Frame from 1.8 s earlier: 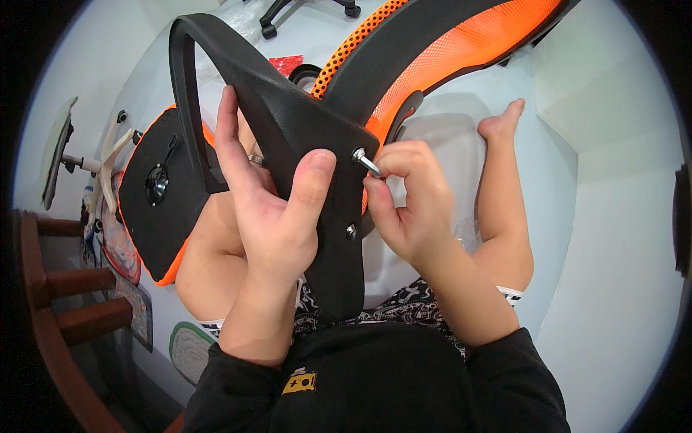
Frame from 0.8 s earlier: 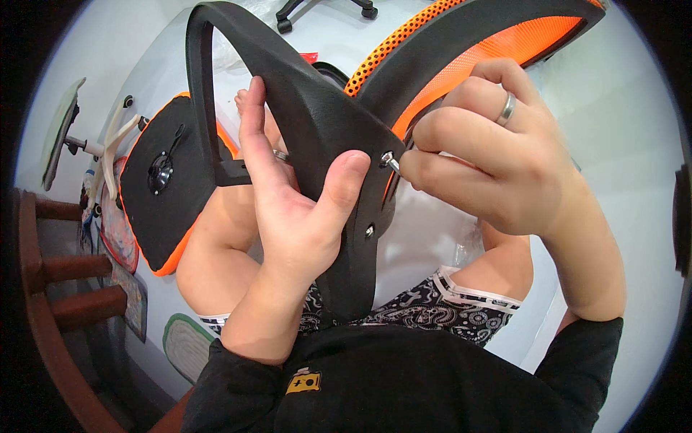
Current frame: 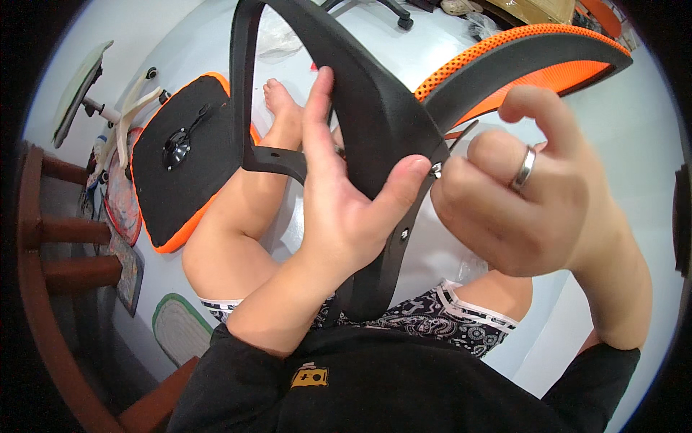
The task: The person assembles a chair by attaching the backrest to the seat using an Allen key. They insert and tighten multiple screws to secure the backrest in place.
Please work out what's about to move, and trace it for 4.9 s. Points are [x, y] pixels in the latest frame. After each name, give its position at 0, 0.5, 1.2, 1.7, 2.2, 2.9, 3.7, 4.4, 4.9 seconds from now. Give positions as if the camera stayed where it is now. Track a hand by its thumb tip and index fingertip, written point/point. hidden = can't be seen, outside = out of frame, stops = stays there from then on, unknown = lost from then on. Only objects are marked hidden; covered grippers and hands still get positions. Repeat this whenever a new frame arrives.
orange mesh chair backrest with black armrests: [389, 119] [390, 118] [393, 110] [385, 107] [392, 106] [405, 101] [380, 114] stops
silver Allen key: [438, 174] [441, 177] [456, 184] [460, 176] [471, 178] [474, 164] [507, 172] [511, 189] [450, 192]
left hand: [421, 163]/[325, 76] [422, 163]/[326, 78] [438, 169]/[341, 78] [438, 166]/[335, 77] [440, 170]/[338, 76] [432, 187]/[349, 67] [514, 417]/[533, 404] outside/[509, 426] [380, 345]/[396, 313]
right hand: [467, 202]/[468, 193] [483, 209]/[473, 187] [486, 202]/[480, 187] [493, 192]/[478, 166] [490, 185]/[480, 163] [473, 174]/[485, 143] [509, 171]/[499, 162] [516, 192]/[504, 176] [473, 200]/[469, 190]

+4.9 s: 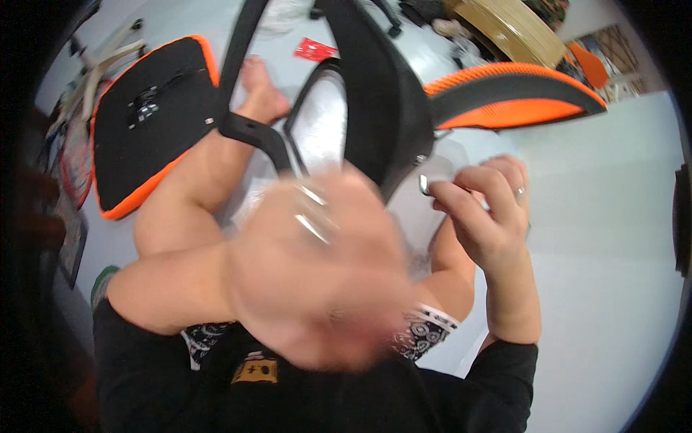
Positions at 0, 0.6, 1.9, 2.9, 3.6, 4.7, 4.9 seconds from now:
orange mesh chair backrest with black armrests: [391, 114] [392, 113] [407, 110] [395, 106] [396, 131] [397, 138] [396, 137]
silver Allen key: [426, 191] [427, 174] [446, 182] [443, 180] [416, 176] [424, 169] [424, 168]
left hand: [380, 309]/[401, 276] [406, 183]/[350, 77] [406, 203]/[355, 95] [398, 198]/[352, 81] [391, 190]/[348, 82] [386, 182]/[337, 76] [386, 182]/[335, 75]
right hand: [444, 201]/[444, 191] [452, 195]/[444, 182] [456, 177]/[446, 174] [436, 181]/[449, 158] [399, 184]/[414, 185] [438, 186]/[444, 181] [440, 188]/[446, 183]

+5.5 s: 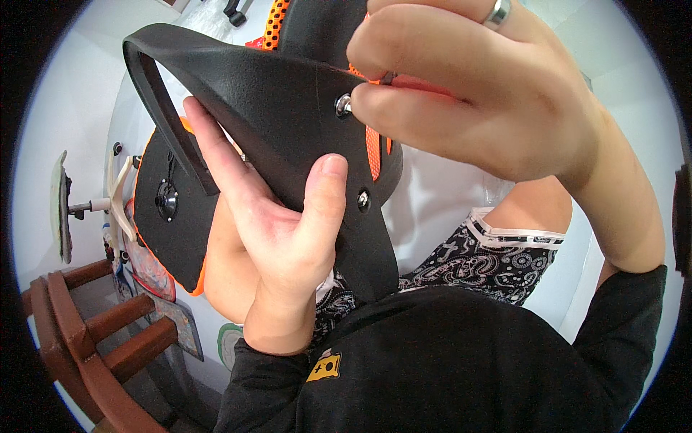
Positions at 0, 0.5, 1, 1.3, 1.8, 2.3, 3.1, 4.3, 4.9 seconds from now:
silver Allen key: [349, 107] [358, 114] [365, 113] [365, 116] [376, 95] [365, 116] [372, 112] [386, 113] [375, 118]
silver screw: [343, 105] [340, 106] [346, 104] [346, 104] [348, 103] [355, 104] stops
left hand: [336, 159]/[198, 103] [330, 158]/[197, 104] [327, 155]/[214, 93] [336, 160]/[195, 106] [333, 158]/[209, 96] [344, 161]/[211, 96] [343, 159]/[201, 98] [339, 156]/[201, 98] [339, 165]/[209, 100]
right hand: [398, 98]/[401, 85] [398, 97]/[379, 79] [361, 130]/[391, 124] [355, 141]/[386, 136] [406, 114]/[394, 103] [405, 116]/[385, 105] [437, 131]/[394, 109] [403, 114]/[398, 81] [355, 151]/[386, 142]

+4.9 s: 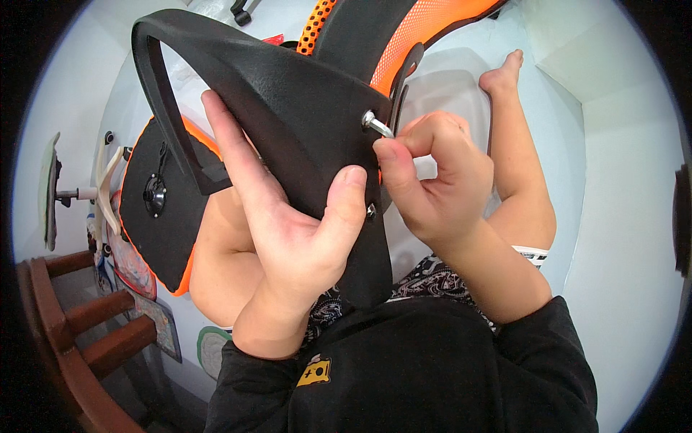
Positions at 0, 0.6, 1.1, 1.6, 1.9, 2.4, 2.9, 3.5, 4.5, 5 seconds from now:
orange mesh chair backrest with black armrests: [316, 103] [318, 101] [318, 100] [318, 99] [317, 101] [315, 103] [318, 103] [298, 107] [296, 119] [301, 120]
silver Allen key: [385, 131] [403, 144] [387, 139] [377, 123] [380, 124] [380, 127] [379, 129] [395, 126] [383, 217] [377, 215]
silver screw: [368, 119] [365, 118] [367, 119] [368, 117] [365, 118] [360, 123] [362, 117] [334, 113] stops
right hand: [363, 161]/[393, 155] [414, 141]/[420, 139] [387, 151]/[396, 124] [420, 118]/[410, 93] [418, 115]/[410, 90] [407, 136]/[407, 101] [376, 135]/[393, 126] [393, 151]/[387, 133] [416, 208]/[408, 199] [402, 209]/[396, 195]

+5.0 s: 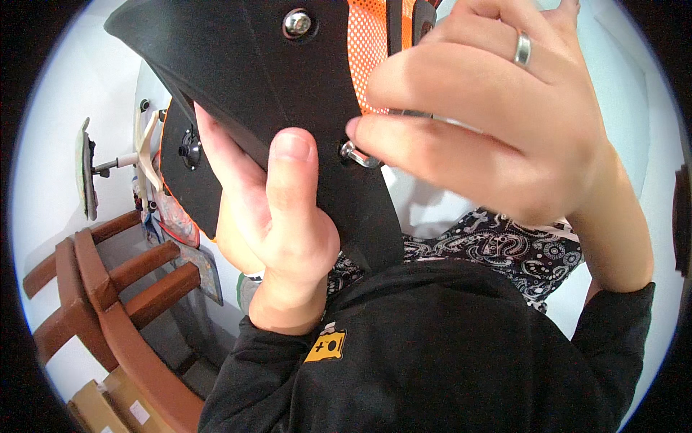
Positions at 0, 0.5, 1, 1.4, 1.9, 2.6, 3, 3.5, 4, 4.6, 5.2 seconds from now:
orange mesh chair backrest with black armrests: [265, 54] [266, 49] [268, 47] [266, 47] [266, 42] [282, 38] [273, 27] [225, 36] [225, 37] [224, 39] hidden
silver Allen key: [369, 161] [373, 161] [371, 163] [373, 163] [380, 178] [399, 170] [389, 178] [395, 170] [398, 168] [390, 170] [394, 178]
silver screw: [348, 149] [348, 148] [349, 146] [349, 149] [351, 150] [351, 150] [374, 152] [381, 152] [380, 151] hidden hidden
left hand: [290, 128]/[215, 73] [286, 130]/[216, 80] [288, 126]/[216, 76] [281, 126]/[220, 71] [291, 126]/[221, 73] [322, 133]/[220, 79] [313, 139]/[232, 70] [192, 215]/[248, 62] unknown
right hand: [409, 154]/[392, 135] [393, 145]/[391, 119] [366, 182]/[392, 169] [384, 172]/[393, 154] [404, 179]/[395, 149] [410, 195]/[428, 159] [407, 236]/[380, 224] [397, 228]/[373, 224] [393, 227]/[367, 233] [385, 215]/[365, 199] [391, 221]/[377, 209]

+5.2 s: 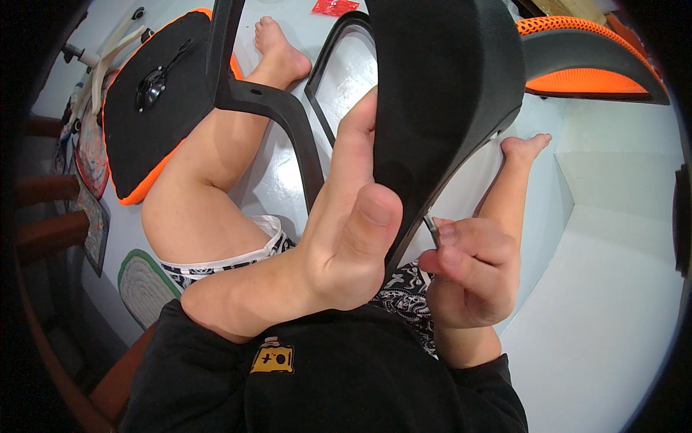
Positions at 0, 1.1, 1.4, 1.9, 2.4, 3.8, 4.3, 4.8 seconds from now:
orange mesh chair backrest with black armrests: hidden [456, 81] [455, 77] [446, 83] [432, 81] [439, 93] [463, 84] [458, 84]
silver Allen key: [436, 235] [435, 228] [451, 219] [428, 219] [403, 219] [439, 227] [434, 232] [433, 223]
silver screw: hidden hidden hidden [415, 220] [394, 204] [426, 207] hidden hidden
right hand: [407, 263]/[427, 253] [434, 224]/[468, 212] [471, 198]/[492, 183] [430, 208]/[438, 198] [397, 227]/[408, 217] [430, 251]/[458, 231] [400, 277]/[399, 270] [394, 270]/[392, 264]

